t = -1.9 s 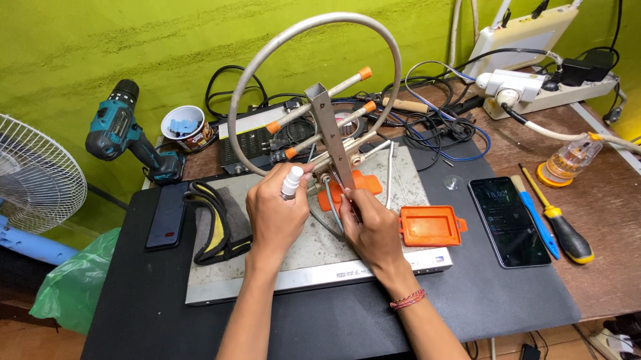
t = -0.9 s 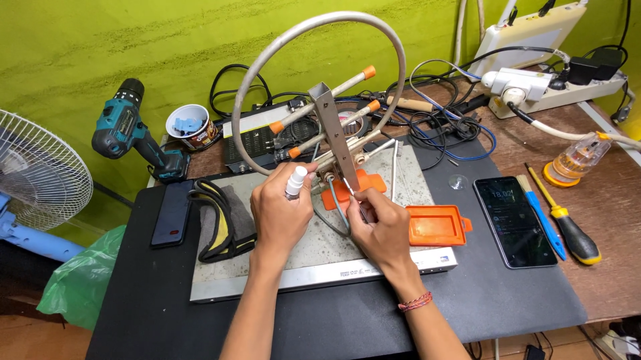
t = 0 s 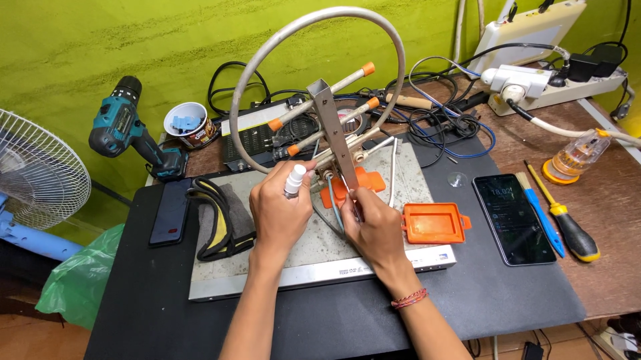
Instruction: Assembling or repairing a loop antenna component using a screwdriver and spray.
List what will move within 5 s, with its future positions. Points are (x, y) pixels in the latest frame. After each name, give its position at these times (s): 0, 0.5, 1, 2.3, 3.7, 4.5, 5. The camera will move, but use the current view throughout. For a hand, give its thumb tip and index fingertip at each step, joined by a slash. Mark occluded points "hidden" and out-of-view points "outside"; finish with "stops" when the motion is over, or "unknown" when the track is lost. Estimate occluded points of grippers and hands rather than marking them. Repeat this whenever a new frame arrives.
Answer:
small clear spray bottle with white nozzle: (291, 188) (291, 188) (291, 189) (294, 189) (311, 210) (315, 205) (286, 185)
left hand: (309, 173)/(311, 165) (308, 173)/(310, 165) (308, 173)/(310, 165) (309, 173)/(312, 165) (331, 196)/(312, 159) (337, 197)/(313, 156) (305, 164)/(305, 159)
right hand: (348, 199)/(353, 200) (346, 198)/(354, 199) (348, 197)/(353, 196) (352, 200)/(359, 202) (348, 202)/(360, 207) (344, 202)/(360, 213) (354, 202)/(367, 209)

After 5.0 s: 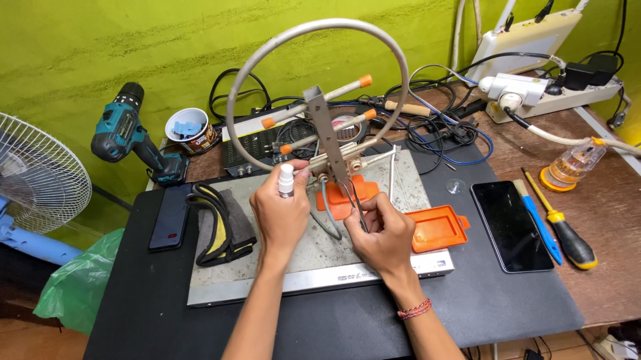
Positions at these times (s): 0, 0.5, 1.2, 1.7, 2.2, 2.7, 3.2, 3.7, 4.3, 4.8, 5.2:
gray loop antenna with orange-tipped rods: (322, 123) (310, 126) (307, 128) (304, 129) (304, 129) (304, 129) (295, 132) (304, 134) (308, 133) stops
small clear spray bottle with white nozzle: (285, 190) (273, 184) (326, 250) hidden hidden hidden (293, 183) (298, 181) (303, 181) stops
orange cross-shaped antenna base: (347, 196) (336, 200) (336, 200) (336, 200) (336, 200) (336, 200) (329, 210) (331, 212) stops
left hand: (305, 169)/(304, 165) (291, 164)/(290, 154) (302, 181)/(315, 243) (325, 181)/(338, 222) (330, 185)/(333, 215) (328, 185)/(335, 218) (314, 163)/(283, 153) (325, 162)/(304, 169) (330, 162)/(307, 171) stops
right hand: (353, 208)/(366, 215) (352, 210)/(363, 213) (349, 213)/(362, 212) (346, 212)/(359, 214) (347, 215)/(359, 213) (349, 208)/(358, 209) (345, 210)/(353, 211) stops

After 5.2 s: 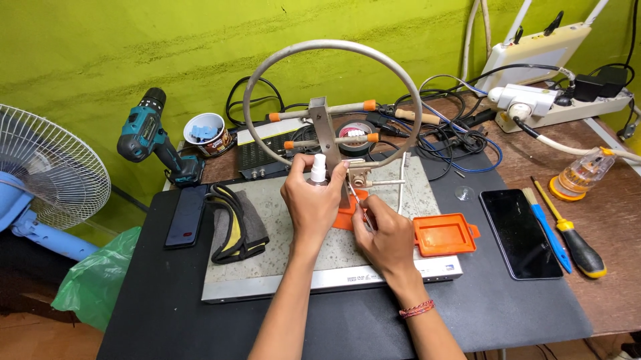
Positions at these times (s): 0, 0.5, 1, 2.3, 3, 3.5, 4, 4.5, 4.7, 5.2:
gray loop antenna with orange-tipped rods: (324, 132) (324, 131) (325, 130) (326, 131) (325, 130) (324, 130) (323, 130) (323, 130) (322, 128) (329, 110)
small clear spray bottle with white nozzle: (317, 179) (317, 178) (317, 176) (318, 178) (317, 178) (317, 178) (317, 178) (317, 179) (316, 178) (321, 160)
left hand: (345, 161)/(323, 167) (345, 160)/(322, 167) (346, 160)/(323, 166) (345, 160)/(322, 167) (344, 160)/(322, 168) (344, 161)/(323, 168) (344, 160)/(322, 168) (345, 160)/(322, 168) (344, 160)/(322, 166) (348, 143)/(326, 150)

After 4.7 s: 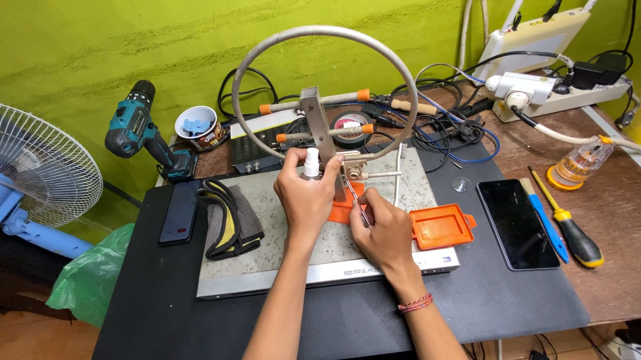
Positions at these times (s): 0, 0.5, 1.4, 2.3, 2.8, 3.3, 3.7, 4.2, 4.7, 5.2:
gray loop antenna with orange-tipped rods: (317, 122) (324, 104) (325, 100) (324, 99) (324, 100) (323, 100) (322, 105) (325, 101) stops
small clear spray bottle with white nozzle: (311, 173) (316, 155) (316, 151) (316, 151) (317, 152) (316, 152) (315, 157) (317, 151) stops
metal tweezers: (357, 202) (358, 202) (359, 199) (361, 200) (361, 199) (361, 200) (362, 202) (370, 197) stops
left hand: (339, 154)/(316, 161) (343, 137)/(320, 145) (344, 135)/(320, 139) (342, 134)/(319, 139) (342, 134)/(318, 139) (342, 135)/(318, 141) (343, 140)/(319, 147) (342, 135)/(319, 139) (344, 132)/(322, 134) (344, 132)/(322, 134)
right hand: (356, 203)/(364, 208) (355, 202)/(363, 204) (358, 199)/(365, 201) (359, 200)/(366, 205) (359, 199)/(365, 203) (358, 199)/(365, 201) (360, 202)/(367, 206) (368, 195)/(375, 201) (363, 188)/(367, 191) (364, 186)/(370, 187)

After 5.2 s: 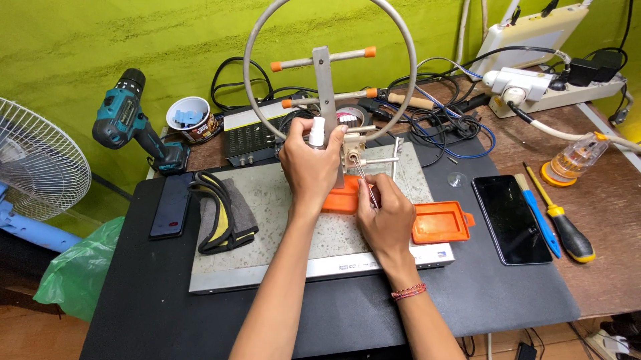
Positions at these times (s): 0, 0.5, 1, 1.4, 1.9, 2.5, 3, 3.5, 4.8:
gray loop antenna with orange-tipped rods: (325, 90) (324, 90) (322, 95) (317, 112) (319, 114) (318, 117) (313, 108) (313, 109) (276, 126)
small clear spray bottle with white nozzle: (317, 141) (316, 141) (314, 150) (312, 167) (313, 169) (317, 177) (314, 162) (317, 162) (293, 184)
metal tweezers: (369, 188) (373, 187) (371, 186) (374, 188) (373, 192) (365, 197) (377, 189) (368, 190) (389, 194)
orange cross-shaped antenna base: (342, 195) (341, 195) (341, 196) (343, 200) (345, 200) (346, 198) (348, 183) (345, 186) (331, 175)
left hand: (342, 126)/(319, 128) (342, 126)/(319, 129) (341, 132)/(317, 137) (339, 147)/(316, 152) (340, 148)/(318, 156) (339, 168)/(319, 145) (331, 153)/(314, 140) (339, 151)/(321, 141) (275, 144)/(305, 135)
right hand: (363, 182)/(368, 183) (371, 182)/(376, 187) (370, 183)/(374, 191) (373, 187)/(378, 196) (372, 190)/(379, 197) (362, 196)/(372, 198) (373, 188)/(380, 192) (364, 191)/(370, 192) (369, 196)/(374, 188)

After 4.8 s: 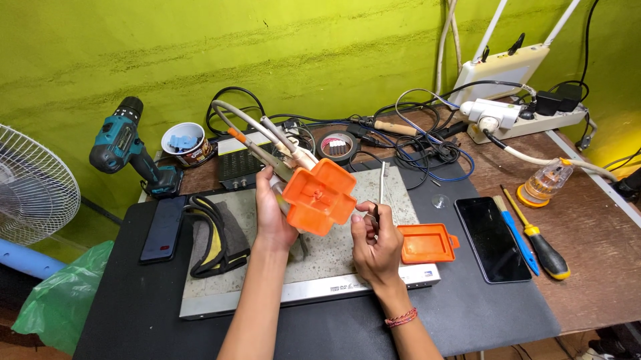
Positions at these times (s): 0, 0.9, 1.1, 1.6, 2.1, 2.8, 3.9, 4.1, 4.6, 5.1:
gray loop antenna with orange-tipped rods: (267, 150) (283, 146) (280, 143) (268, 139) (279, 140) (282, 135) (263, 135) (274, 133) (248, 139) (288, 155)
small clear spray bottle with white nozzle: (283, 204) (303, 212) (301, 210) (296, 209) (284, 187) (286, 189) (271, 183) (277, 182) (261, 202) (287, 209)
metal tweezers: (375, 213) (380, 211) (382, 211) (389, 203) (386, 208) (381, 198) (380, 222) (390, 216) (403, 216) (407, 225)
orange cross-shaped antenna base: (319, 196) (362, 215) (363, 214) (359, 214) (356, 223) (356, 232) (350, 223) (351, 225) (363, 229) (382, 212)
left hand: (267, 166)/(295, 158) (287, 161)/(304, 166) (286, 160)/(302, 174) (284, 163)/(298, 173) (303, 163)/(307, 176) (307, 168)/(309, 179) (287, 157)/(293, 174) (297, 159)/(299, 176) (249, 143)/(268, 158) (271, 156)/(290, 164)
right hand: (355, 216)/(360, 208) (363, 215)/(360, 210) (362, 218)/(360, 203) (386, 217)/(372, 191) (338, 229)/(358, 200) (383, 210)/(340, 214) (321, 254)/(366, 193) (334, 243)/(363, 209) (358, 232)/(372, 202) (360, 225)/(400, 213)

